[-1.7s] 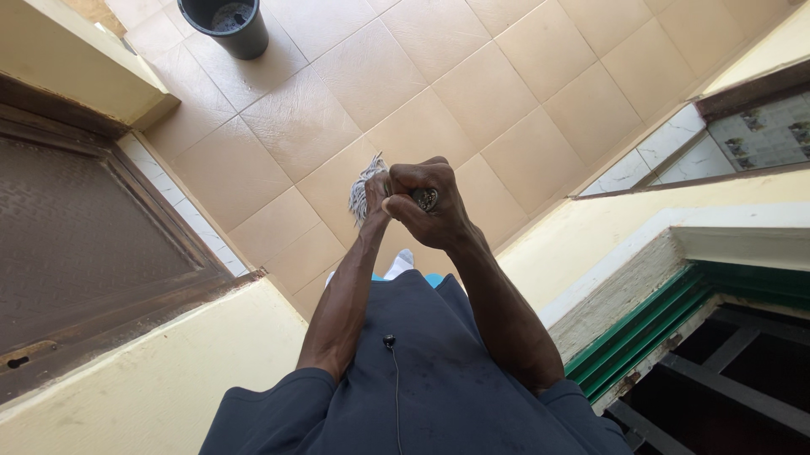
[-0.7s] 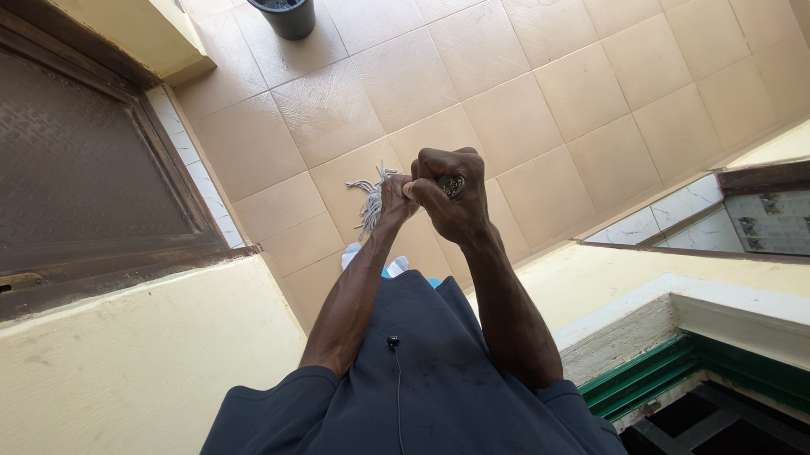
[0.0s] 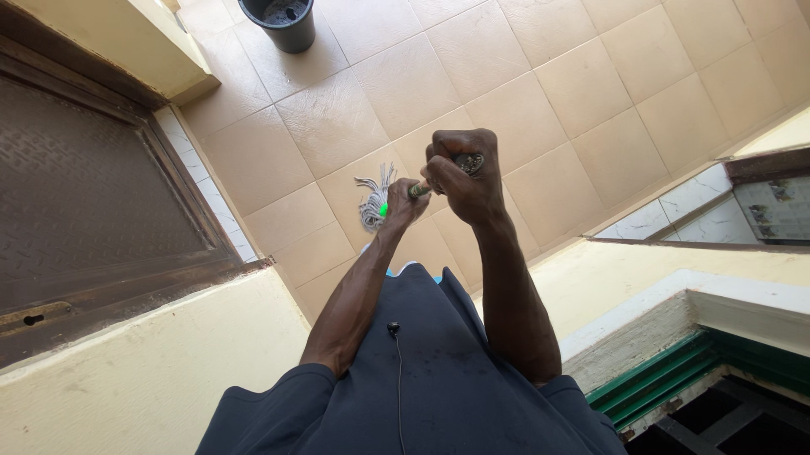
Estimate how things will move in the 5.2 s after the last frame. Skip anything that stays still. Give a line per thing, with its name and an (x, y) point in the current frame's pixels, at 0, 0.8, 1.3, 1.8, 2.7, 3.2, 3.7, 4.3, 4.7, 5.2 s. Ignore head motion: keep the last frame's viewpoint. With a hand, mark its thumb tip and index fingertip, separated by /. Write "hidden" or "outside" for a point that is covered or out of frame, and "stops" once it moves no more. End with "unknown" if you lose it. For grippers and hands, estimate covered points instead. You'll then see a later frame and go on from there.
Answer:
string mop with green collar: (380, 209) (358, 160) (355, 188) (374, 158) (434, 185) (438, 146) (465, 182) (443, 148) (442, 162) (415, 170)
left hand: (431, 192)/(426, 196) (410, 162)/(399, 167) (412, 176)/(406, 185) (425, 150)/(415, 157) (466, 157)/(454, 168) (469, 131)/(459, 141) (485, 151)/(478, 162) (467, 133)/(457, 142) (467, 139)/(459, 148) (443, 141)/(434, 151)
right hand: (434, 163)/(453, 179) (404, 147)/(426, 153) (376, 123)/(398, 138) (410, 134)/(432, 137) (493, 124)/(515, 129) (506, 115)/(529, 118) (528, 106)/(555, 114) (517, 125)/(536, 126) (508, 107)/(534, 107) (461, 94)/(488, 95)

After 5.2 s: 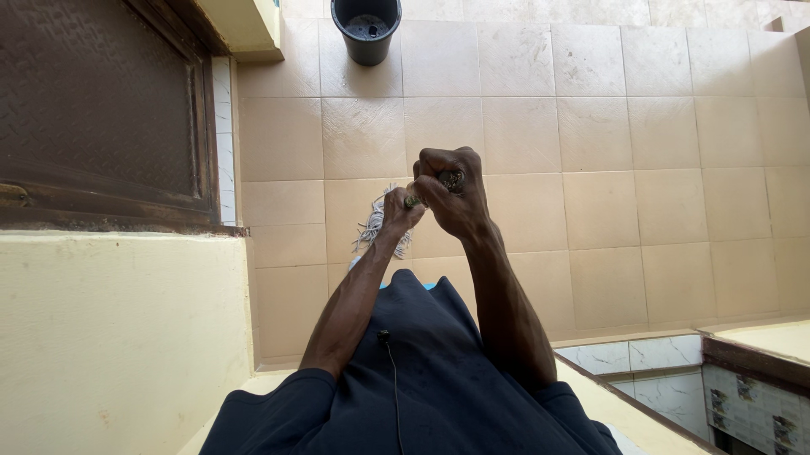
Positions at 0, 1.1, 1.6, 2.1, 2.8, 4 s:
string mop with green collar: (377, 220) (329, 207) (313, 170) (289, 206) (264, 172) (233, 176)
left hand: (427, 202)/(416, 207) (387, 187)/(377, 195) (377, 168)/(365, 172) (355, 184)/(351, 192) (341, 164)/(332, 169) (318, 174)/(311, 166)
right hand: (421, 179)/(444, 191) (358, 145)/(381, 158) (329, 148)/(353, 154) (300, 126)/(318, 140) (257, 132)/(275, 145) (193, 137)/(217, 143)

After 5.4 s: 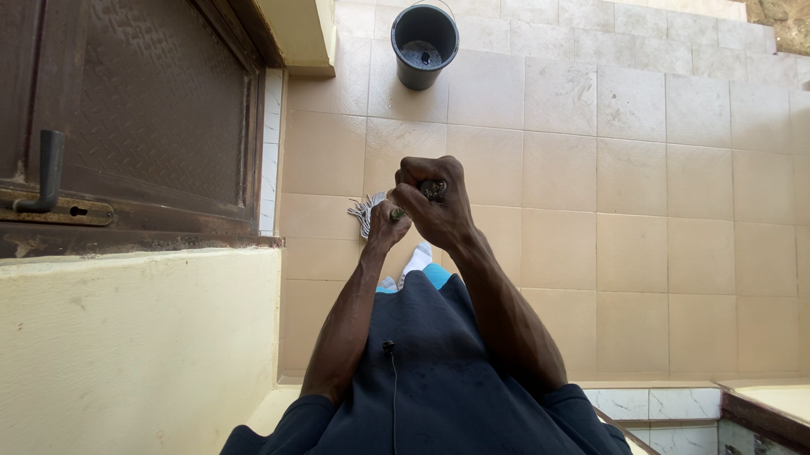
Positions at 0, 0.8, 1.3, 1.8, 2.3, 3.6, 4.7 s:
string mop with green collar: (364, 215) (382, 195) (385, 193) (392, 163) (408, 168) (445, 124) (464, 117)
left hand: (415, 208)/(405, 207) (423, 191)/(415, 194) (431, 196)/(418, 198) (435, 169)/(423, 175) (452, 167)/(438, 178) (478, 137)/(464, 143) (494, 137)/(482, 138)
right hand: (401, 190)/(423, 200) (432, 169)/(454, 181) (435, 164)/(457, 178) (439, 148)/(459, 159) (462, 115)/(485, 127) (516, 93)/(533, 105) (542, 79)/(559, 88)

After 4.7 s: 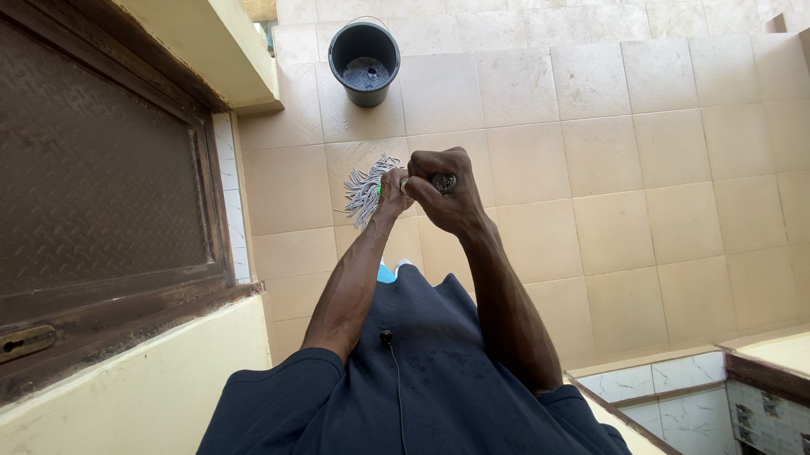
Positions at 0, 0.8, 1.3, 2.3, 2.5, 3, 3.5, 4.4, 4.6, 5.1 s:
string mop with green collar: (373, 191) (380, 198) (384, 173) (410, 160) (420, 173) (432, 186) (432, 153) (447, 185) (432, 158) (413, 131)
left hand: (425, 183)/(413, 185) (433, 193)/(420, 199) (435, 183)/(424, 184) (453, 167)/(441, 171) (462, 171)/(448, 180) (468, 183)/(458, 193) (462, 145)/(452, 155) (469, 162)/(464, 170) (461, 147)/(449, 156) (451, 131)/(437, 142)
right hand: (413, 182)/(432, 189) (426, 172)/(444, 184) (425, 163)/(441, 178) (460, 139)/(482, 149) (476, 140)/(502, 147) (495, 139)/(522, 144) (496, 140)/(518, 141) (524, 102)/(546, 115) (499, 111)/(520, 119) (470, 75)/(495, 84)

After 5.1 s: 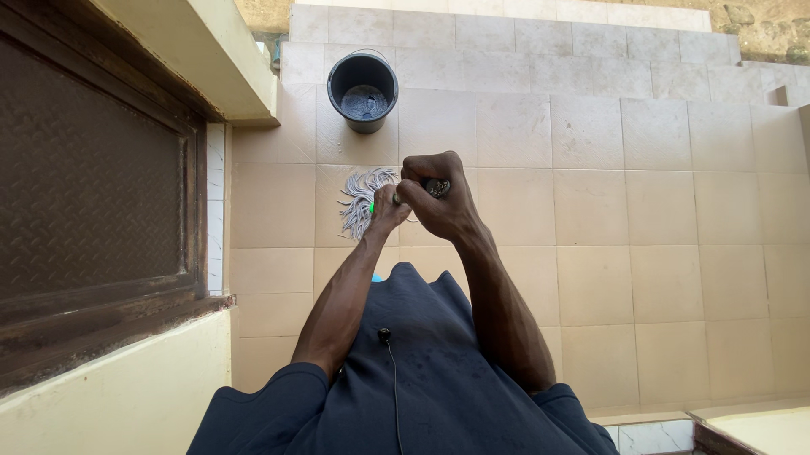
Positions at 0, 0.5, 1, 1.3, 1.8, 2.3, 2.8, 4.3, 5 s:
string mop with green collar: (368, 206) (358, 215) (352, 174) (355, 207) (343, 180) (330, 153) (325, 118) (302, 124) (331, 85)
left hand: (419, 197)/(405, 204) (413, 202)/(405, 209) (416, 188)/(398, 194) (413, 201)/(405, 205) (399, 192)/(392, 191) (392, 164)/(380, 168) (387, 142)/(373, 143) (369, 140)/(361, 146) (391, 113)/(378, 119)
right hand: (406, 186)/(430, 198) (410, 148)/(429, 175) (408, 192)/(435, 218) (404, 157)/(420, 178) (373, 136)/(400, 155) (342, 101)/(369, 109) (337, 80)/(358, 94) (307, 63)/(327, 75) (341, 32)/(361, 45)

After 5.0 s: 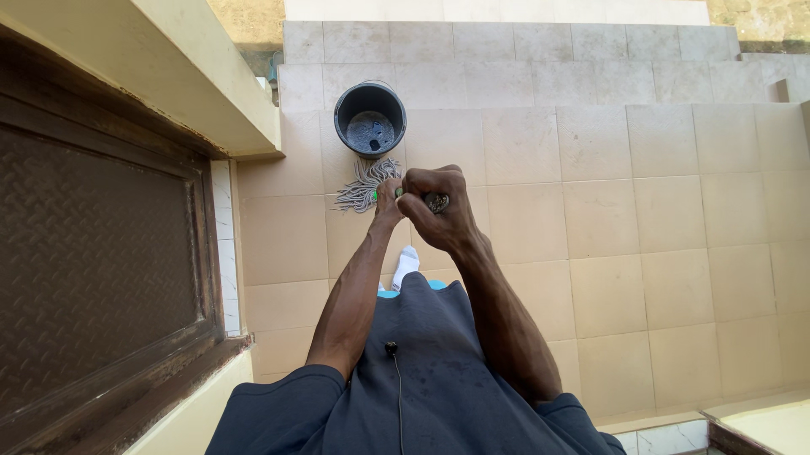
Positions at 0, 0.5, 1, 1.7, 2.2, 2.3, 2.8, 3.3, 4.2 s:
string mop with green collar: (372, 195) (391, 209) (402, 166) (416, 159) (399, 181) (392, 172) (368, 182) (332, 179) (282, 150)
left hand: (421, 191)/(408, 196) (435, 204)/(427, 211) (448, 172)/(435, 176) (450, 161)/(439, 169) (434, 168)/(427, 172) (430, 161)/(418, 168) (408, 164)/(403, 169) (380, 168)/(370, 181) (348, 150)/(337, 155)
right hand: (407, 195)/(429, 207) (442, 153)/(457, 173) (456, 132)/(479, 142) (477, 112)/(500, 121) (463, 120)/(484, 131) (451, 126)/(475, 133) (420, 105)/(442, 117) (358, 121)/(385, 124) (292, 124)/(316, 131)

